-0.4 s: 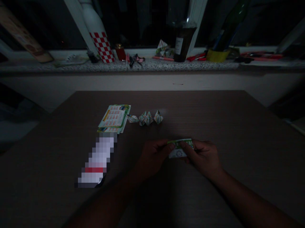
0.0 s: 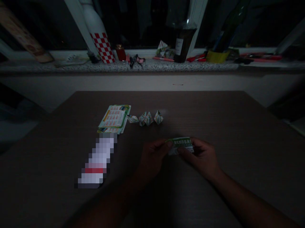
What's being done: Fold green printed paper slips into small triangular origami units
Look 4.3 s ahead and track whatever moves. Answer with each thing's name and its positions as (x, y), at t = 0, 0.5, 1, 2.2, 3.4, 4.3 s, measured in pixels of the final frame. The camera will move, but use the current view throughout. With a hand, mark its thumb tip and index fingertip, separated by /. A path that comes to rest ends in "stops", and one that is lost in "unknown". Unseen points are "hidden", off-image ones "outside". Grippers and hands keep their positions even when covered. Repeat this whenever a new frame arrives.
green printed paper slip: (180, 145) (181, 142) (176, 141) (175, 142) (172, 145) (173, 141)
left hand: (173, 143)/(177, 144) (173, 141)/(177, 141) (171, 139)/(173, 141) (170, 139)/(172, 142) (167, 139)/(170, 146) (172, 141)/(171, 144)
right hand: (178, 149)/(181, 149) (172, 151)/(172, 150) (171, 150)/(173, 153) (180, 148)/(184, 160) (178, 151)/(174, 148) (181, 140)/(180, 141)

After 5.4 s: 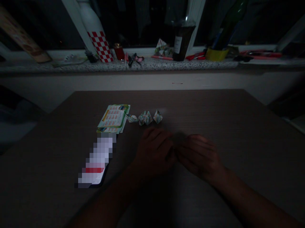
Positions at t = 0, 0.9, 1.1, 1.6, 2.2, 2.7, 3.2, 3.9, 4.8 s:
green printed paper slip: hidden (176, 140) (176, 146) (179, 147) (176, 143) (181, 150) (179, 145) (178, 144) (173, 138)
left hand: (172, 149)/(174, 149) (154, 135)/(154, 134) (173, 149)/(174, 143) (177, 151)/(177, 153) (170, 143)/(169, 144) (173, 154)/(174, 155) (172, 150)/(172, 153) (177, 152)/(172, 163) (171, 144)/(168, 158)
right hand: (179, 154)/(175, 152) (186, 147)/(183, 147) (181, 150)/(179, 150) (182, 148)/(182, 150) (180, 145)/(180, 142) (179, 151)/(179, 151) (186, 143)/(187, 145) (180, 146)/(182, 136) (189, 138)/(192, 129)

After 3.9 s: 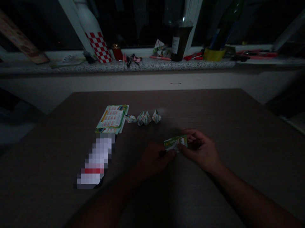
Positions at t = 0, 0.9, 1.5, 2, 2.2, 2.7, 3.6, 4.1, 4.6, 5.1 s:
green printed paper slip: (176, 143) (171, 137) (182, 141) (176, 143) (175, 148) (173, 150) stops
left hand: (175, 152)/(171, 163) (169, 144)/(167, 157) (176, 151)/(174, 151) (166, 155)/(179, 141) (163, 156)/(173, 153) (163, 161)/(172, 158) (162, 160)/(167, 156) (163, 157)/(167, 156) (163, 157)/(167, 155) (165, 149)/(163, 150)
right hand: (178, 146)/(180, 136) (187, 138)/(190, 128) (181, 142)/(181, 133) (182, 143)/(179, 137) (180, 146)/(177, 144) (177, 148)/(171, 144) (175, 155)/(169, 148) (176, 157)/(169, 150) (175, 157)/(169, 149) (175, 156)/(169, 145)

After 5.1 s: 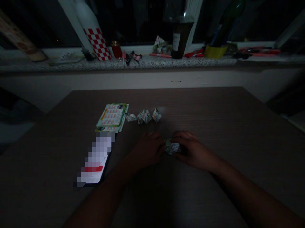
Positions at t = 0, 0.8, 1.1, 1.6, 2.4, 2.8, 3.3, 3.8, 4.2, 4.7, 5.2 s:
green printed paper slip: (172, 147) (173, 147) (173, 147) (172, 149) (169, 147) (169, 147) (172, 144) (175, 144) (178, 145) (183, 146) (174, 148)
left hand: (165, 147)/(164, 148) (167, 145)/(165, 144) (168, 146)/(166, 145) (167, 146)/(166, 145) (159, 145)/(156, 145) (159, 148)/(163, 145) (169, 148)/(168, 149) (172, 153)/(173, 154) (174, 155)/(173, 155) (158, 145)/(159, 146) (168, 141)/(169, 144)
right hand: (175, 155)/(170, 143) (173, 153)/(170, 143) (174, 152)/(170, 143) (174, 154)/(168, 146) (173, 154)/(168, 147) (176, 158)/(168, 146) (176, 150)/(173, 148) (178, 155)/(176, 156) (179, 158)/(178, 160) (192, 145)/(193, 146) (179, 144)/(178, 138)

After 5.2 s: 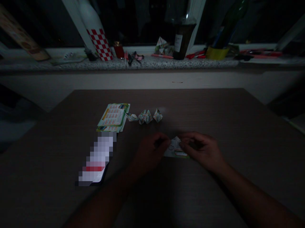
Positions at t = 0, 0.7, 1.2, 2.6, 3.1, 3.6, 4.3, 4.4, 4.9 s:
green printed paper slip: (175, 148) (173, 153) (173, 152) (173, 152) (172, 152) (172, 150) (173, 151) (172, 151) (165, 150)
left hand: (170, 141)/(170, 144) (167, 152)/(173, 147) (169, 161)/(174, 150) (167, 152)/(167, 151) (166, 149)/(165, 151) (166, 150)/(165, 150) (173, 152)/(163, 151) (167, 151)/(160, 149) (155, 151)/(152, 150)
right hand: (181, 144)/(180, 139) (176, 151)/(171, 151) (176, 162)/(171, 150) (174, 150)/(170, 148) (173, 151)/(169, 147) (172, 152)/(169, 146) (179, 153)/(172, 146) stops

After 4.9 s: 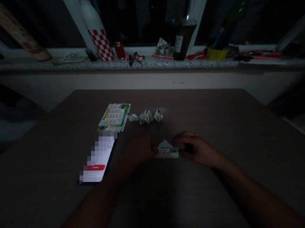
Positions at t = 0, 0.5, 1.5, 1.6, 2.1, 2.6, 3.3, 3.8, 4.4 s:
green printed paper slip: (166, 150) (172, 150) (177, 143) (176, 145) (176, 147) (179, 144) (183, 143) (185, 143) (183, 141)
left hand: (156, 150)/(153, 150) (163, 150)/(161, 150) (170, 143)/(163, 134) (170, 141)/(163, 134) (173, 143)/(172, 145) (170, 142)/(170, 144) (173, 144)/(170, 143) (173, 144)/(174, 145) (171, 142)/(171, 145)
right hand: (181, 152)/(172, 144) (172, 151)/(171, 141) (178, 145)/(181, 134) (178, 146)/(179, 134) (177, 149)/(177, 147) (180, 146)/(179, 143) (182, 144)/(182, 142) (183, 143)/(182, 142) (182, 142)/(182, 137)

